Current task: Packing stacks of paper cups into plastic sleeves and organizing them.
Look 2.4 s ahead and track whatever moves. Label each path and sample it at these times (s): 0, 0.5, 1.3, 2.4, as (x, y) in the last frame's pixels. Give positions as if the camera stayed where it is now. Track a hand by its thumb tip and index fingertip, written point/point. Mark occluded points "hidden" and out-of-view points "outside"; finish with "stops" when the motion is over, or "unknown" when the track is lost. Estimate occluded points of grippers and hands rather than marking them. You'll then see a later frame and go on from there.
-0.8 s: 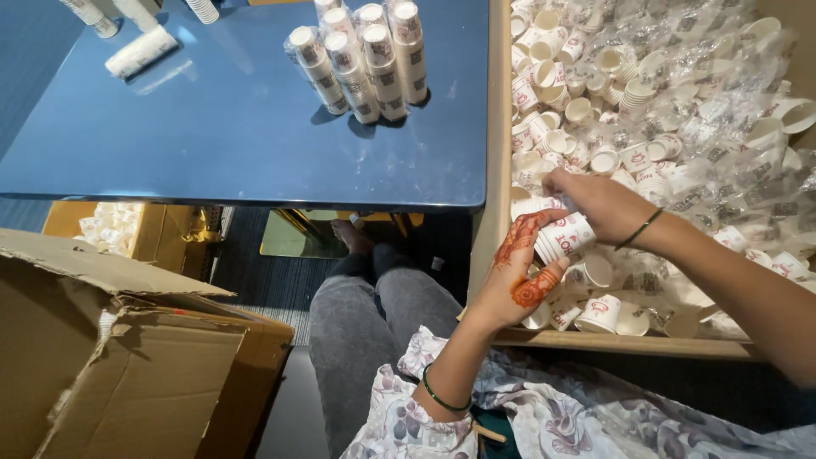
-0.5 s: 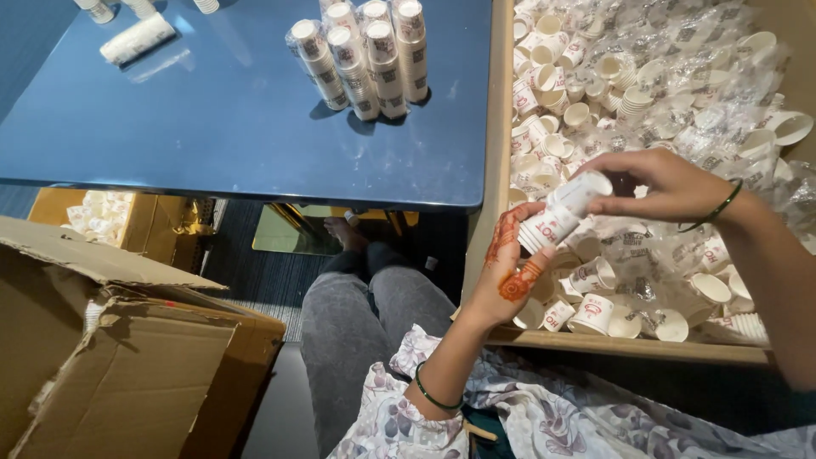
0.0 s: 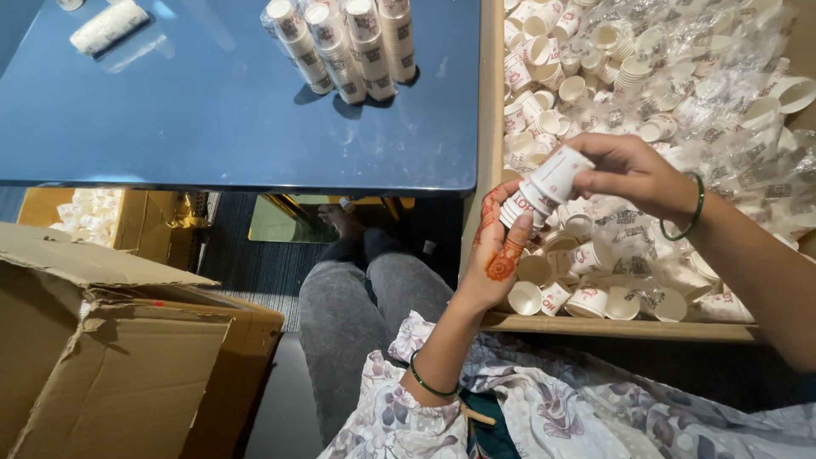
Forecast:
stack of nested paper cups: (528, 207) (515, 212) (509, 213) (536, 227)
white printed paper cup: (560, 173) (531, 195) hidden hidden
white printed paper cup: hidden hidden (526, 175) (542, 196)
left hand: (528, 216)/(520, 182) (520, 212)/(521, 186) (523, 217)/(498, 194) (546, 223)/(540, 197)
right hand: (583, 178)/(555, 159) (537, 214)/(521, 191) (555, 192)/(546, 156) (584, 167)/(566, 148)

